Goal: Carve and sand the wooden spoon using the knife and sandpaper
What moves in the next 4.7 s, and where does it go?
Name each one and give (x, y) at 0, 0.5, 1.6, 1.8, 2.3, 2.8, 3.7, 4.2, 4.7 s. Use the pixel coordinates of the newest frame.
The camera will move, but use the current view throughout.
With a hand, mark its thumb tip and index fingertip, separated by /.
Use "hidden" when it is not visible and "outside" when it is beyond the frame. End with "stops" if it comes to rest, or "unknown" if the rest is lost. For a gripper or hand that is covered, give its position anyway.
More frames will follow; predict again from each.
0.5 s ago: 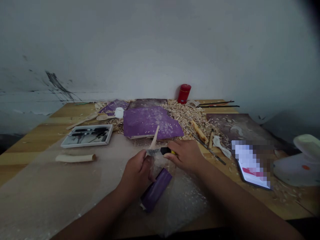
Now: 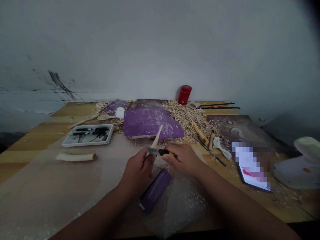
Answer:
black and yellow utility knife: (166, 153) (177, 137) (165, 154) (166, 152) (165, 153) (183, 133) (163, 156) (179, 140) (162, 156)
left hand: (152, 155)/(153, 162) (153, 157)/(152, 162) (154, 159)/(154, 161) (155, 158)/(154, 161) (159, 158)/(157, 163) (159, 161)/(157, 166) (160, 171)/(155, 172) (158, 172)/(151, 170) (156, 174)/(152, 172)
right hand: (164, 157)/(167, 157) (172, 144)/(177, 142) (161, 160)/(167, 155) (164, 156)/(170, 151) (163, 158)/(167, 156) (178, 139)/(184, 138) (159, 162)/(164, 160) (176, 142)/(175, 142) (160, 160)/(164, 155)

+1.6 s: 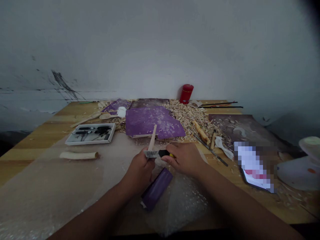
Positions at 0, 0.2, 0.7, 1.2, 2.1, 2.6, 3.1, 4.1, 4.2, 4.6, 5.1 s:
black and yellow utility knife: (166, 153) (168, 151) (166, 152) (184, 132) (165, 156) (180, 139) (164, 155) (165, 153) (174, 139) (165, 151) (178, 139)
left hand: (155, 159)/(156, 160) (156, 157)/(155, 160) (160, 157)/(158, 162) (160, 160)/(158, 165) (162, 170)/(157, 171) (159, 171)/(153, 169) (157, 173)/(153, 171) (154, 166)/(154, 161) (154, 168)/(153, 164) (154, 161)/(153, 158) (156, 166)/(155, 161)
right hand: (163, 159)/(169, 154) (165, 155)/(171, 150) (164, 157)/(168, 156) (180, 138)/(186, 138) (161, 161)/(165, 159) (177, 142)/(176, 141) (161, 159)/(166, 154) (162, 157)/(168, 152) (173, 142)/(179, 142) (162, 156)/(167, 155) (174, 143)/(179, 142)

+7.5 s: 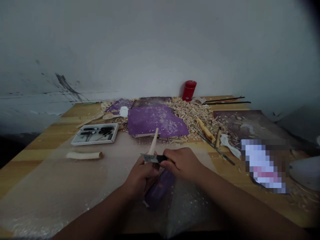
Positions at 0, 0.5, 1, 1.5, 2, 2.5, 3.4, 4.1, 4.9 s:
black and yellow utility knife: (164, 159) (179, 139) (167, 154) (170, 149) (168, 153) (170, 152) (167, 154) (187, 134) (169, 159)
left hand: (156, 173)/(156, 166) (156, 175)/(153, 169) (158, 174)/(152, 169) (160, 167)/(157, 164) (159, 172)/(156, 168) (159, 173)/(156, 168) (159, 166)/(160, 166) (155, 166)/(151, 165) (161, 163)/(160, 163)
right hand: (161, 165)/(167, 163) (175, 143)/(180, 143) (163, 160)/(169, 154) (167, 154)/(172, 153) (165, 159)/(170, 152) (165, 159)/(172, 153) (163, 160)/(168, 155) (184, 137)/(188, 137) (163, 165)/(168, 165)

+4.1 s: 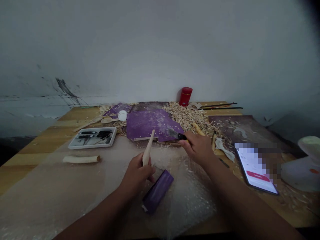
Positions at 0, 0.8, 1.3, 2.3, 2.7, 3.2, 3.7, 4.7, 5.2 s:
pale wooden spoon: (147, 153) (154, 155) (152, 155) (153, 154) (150, 154) (155, 154) (157, 155) (151, 154) (155, 154)
black and yellow utility knife: (183, 137) (167, 162) (174, 149) (171, 153) (184, 138) (168, 160) (167, 162) (176, 147) (168, 160)
left hand: (153, 169)/(149, 168) (159, 167)/(158, 166) (158, 167)/(156, 166) (158, 162)/(154, 164) (157, 162)/(152, 165) (159, 163)/(156, 165) (159, 167)/(158, 168) (158, 164)/(155, 163) (157, 166)/(155, 168)
right hand: (180, 140)/(184, 141) (160, 168)/(165, 168) (168, 152)/(175, 150) (164, 157)/(171, 153) (176, 142)/(183, 143) (162, 164)/(168, 166) (160, 167)/(165, 168) (169, 149)/(177, 151) (161, 165)/(168, 163)

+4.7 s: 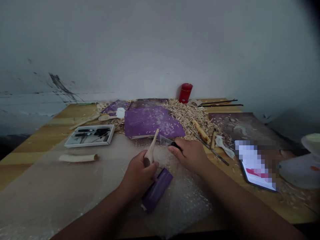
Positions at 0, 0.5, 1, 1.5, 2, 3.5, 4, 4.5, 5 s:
pale wooden spoon: (150, 152) (154, 152) (151, 152) (153, 152) (150, 153) (156, 150) (156, 157) (154, 159) (155, 156)
black and yellow utility knife: (176, 145) (167, 159) (181, 138) (167, 158) (169, 154) (168, 155) (165, 164) (189, 135) (166, 161)
left hand: (157, 162)/(154, 162) (156, 164)/(153, 166) (158, 163)/(155, 163) (160, 173)/(159, 169) (160, 172)/(156, 169) (164, 162)/(160, 159) (162, 172)/(163, 166) (161, 173)/(159, 170) (161, 168)/(161, 171)
right hand: (169, 147)/(176, 149) (160, 163)/(167, 161) (175, 140)/(180, 144) (161, 162)/(167, 161) (164, 157)/(170, 159) (163, 159)/(166, 158) (161, 169)/(164, 166) (179, 138)/(184, 144) (161, 166)/(167, 165)

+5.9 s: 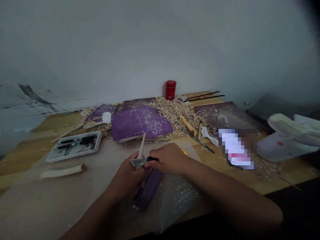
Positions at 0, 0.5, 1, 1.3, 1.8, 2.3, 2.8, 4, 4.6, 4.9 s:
black and yellow utility knife: (152, 159) (155, 152) (157, 153) (155, 155) (158, 152) (151, 160) (169, 134) (155, 157) (153, 157) (168, 134)
left hand: (150, 166)/(148, 165) (148, 161)/(144, 158) (147, 175)/(146, 170) (146, 173)/(144, 167) (145, 176)/(143, 169) (146, 177)/(148, 168) (141, 175)/(143, 169) (145, 174)/(145, 175) (144, 174)/(144, 172) (142, 176)/(143, 174)
right hand: (147, 166)/(154, 161) (150, 155)/(157, 152) (151, 156)/(158, 153) (149, 160)/(156, 158) (151, 156)/(159, 153) (144, 166)/(151, 166) (161, 138)/(167, 142) (148, 163)/(156, 160) (145, 164)/(153, 164) (161, 139)/(169, 142)

